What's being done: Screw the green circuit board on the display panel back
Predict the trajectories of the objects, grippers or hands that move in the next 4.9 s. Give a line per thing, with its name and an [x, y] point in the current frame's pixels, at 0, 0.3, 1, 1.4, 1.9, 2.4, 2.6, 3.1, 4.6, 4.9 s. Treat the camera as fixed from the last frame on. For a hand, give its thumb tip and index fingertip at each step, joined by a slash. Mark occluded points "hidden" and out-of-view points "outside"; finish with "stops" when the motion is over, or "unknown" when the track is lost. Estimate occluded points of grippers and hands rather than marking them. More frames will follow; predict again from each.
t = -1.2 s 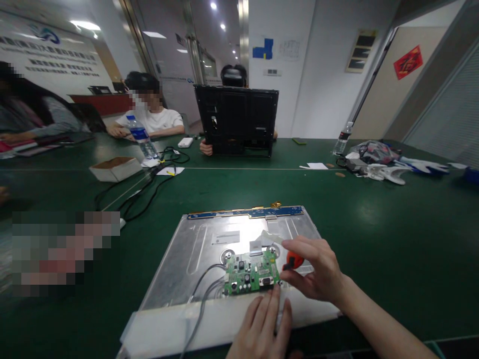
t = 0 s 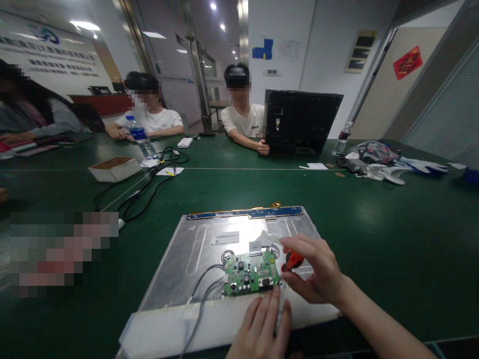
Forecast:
right hand: [288, 274]/[282, 247] [291, 264]/[284, 245] [283, 272]/[282, 248] [289, 262]/[283, 246] [293, 262]/[283, 242] [295, 264]/[283, 242] [284, 263]/[283, 247] [292, 264]/[283, 244] [283, 271]/[280, 248] [293, 264]/[282, 243]

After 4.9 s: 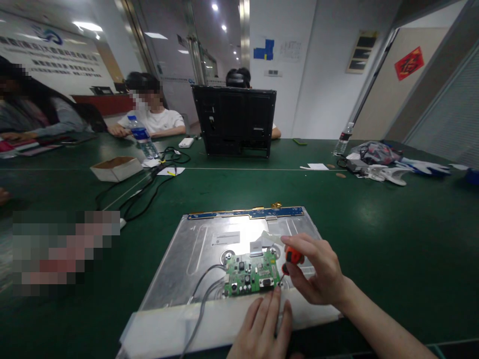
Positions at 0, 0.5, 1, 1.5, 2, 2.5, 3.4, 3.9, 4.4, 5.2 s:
right hand: [294, 265]/[283, 243] [298, 267]/[284, 242] [299, 271]/[285, 247] [292, 271]/[283, 249] [289, 268]/[283, 249] [283, 269]/[282, 249] [289, 271]/[282, 245] [277, 272]/[303, 268] [267, 279]/[286, 261] [287, 265]/[281, 258]

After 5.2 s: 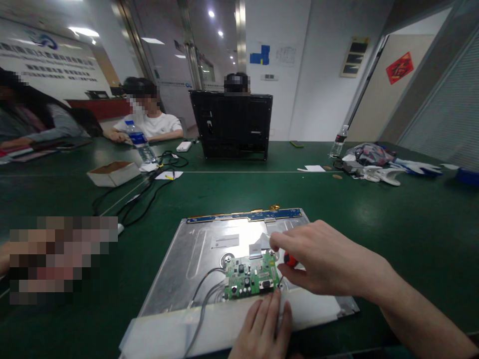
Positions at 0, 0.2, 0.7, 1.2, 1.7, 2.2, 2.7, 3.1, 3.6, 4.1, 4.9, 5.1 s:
right hand: [286, 266]/[280, 258] [282, 277]/[281, 259] [283, 279]/[281, 262] [286, 275]/[282, 258] [292, 275]/[286, 265] [290, 273]/[283, 265] [288, 269]/[279, 256] [282, 260]/[282, 254] [288, 264]/[281, 253] [291, 267]/[282, 258] [277, 265]/[284, 253] [293, 267]/[281, 259]

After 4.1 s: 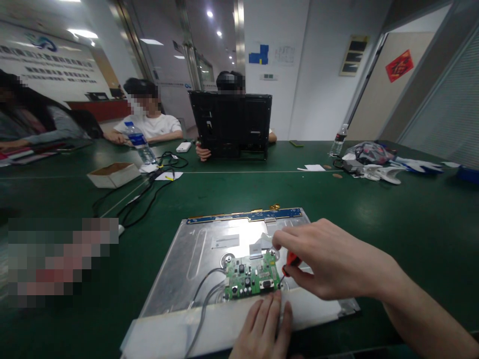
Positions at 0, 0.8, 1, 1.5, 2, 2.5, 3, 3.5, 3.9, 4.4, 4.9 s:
right hand: [291, 267]/[282, 258] [277, 265]/[284, 253] [293, 267]/[281, 259] [294, 268]/[284, 261] [291, 264]/[280, 257] [290, 266]/[284, 257] [286, 279]/[284, 258] [277, 277]/[285, 257] [279, 277]/[281, 255] [285, 268]/[289, 259] [291, 267]/[285, 264]

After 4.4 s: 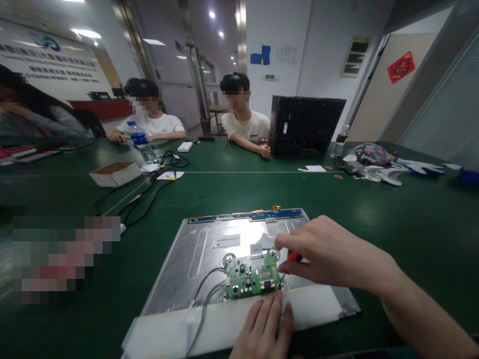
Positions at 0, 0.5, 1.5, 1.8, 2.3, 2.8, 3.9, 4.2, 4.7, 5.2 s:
left hand: [301, 351]/[290, 307] [298, 352]/[289, 307] [299, 354]/[289, 307] [297, 352]/[289, 308] [302, 355]/[290, 306] [301, 354]/[289, 307] [274, 283]/[281, 284] stops
right hand: [287, 268]/[290, 259] [293, 267]/[287, 264] [296, 266]/[288, 261] [296, 266]/[288, 261] [296, 264]/[288, 261] [294, 266]/[284, 262] [296, 264]/[293, 263] [293, 262]/[291, 260] [288, 262]/[286, 255] [288, 262]/[287, 255]

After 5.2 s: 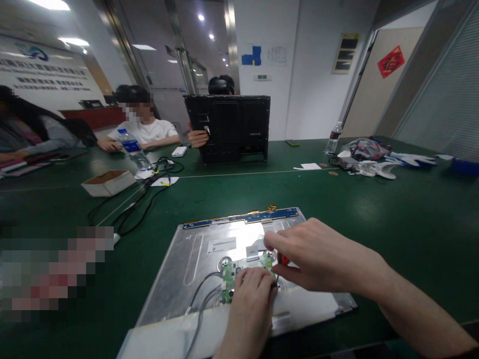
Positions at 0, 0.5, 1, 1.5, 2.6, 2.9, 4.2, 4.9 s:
orange-handled screwdriver: [283, 259] [286, 256] [303, 237] [312, 260] [350, 248] [365, 252] [411, 234] [436, 265]
silver display panel with green circuit board: [237, 274] [237, 274] [237, 274] [238, 280] [312, 269] [332, 264] [373, 247] [376, 247]
left hand: [268, 286]/[278, 286] [268, 288]/[277, 288] [236, 289]/[239, 267] [155, 293]/[157, 287] [236, 271]/[238, 263] [259, 265]/[257, 257] [309, 260]/[303, 260] [314, 256]/[308, 257]
right hand: [279, 264]/[277, 257] [284, 263]/[281, 256] [299, 242]/[297, 238] [307, 257]/[307, 258] [339, 246]/[340, 246] [354, 247]/[351, 248] [403, 233]/[401, 236] [423, 261]/[417, 261]

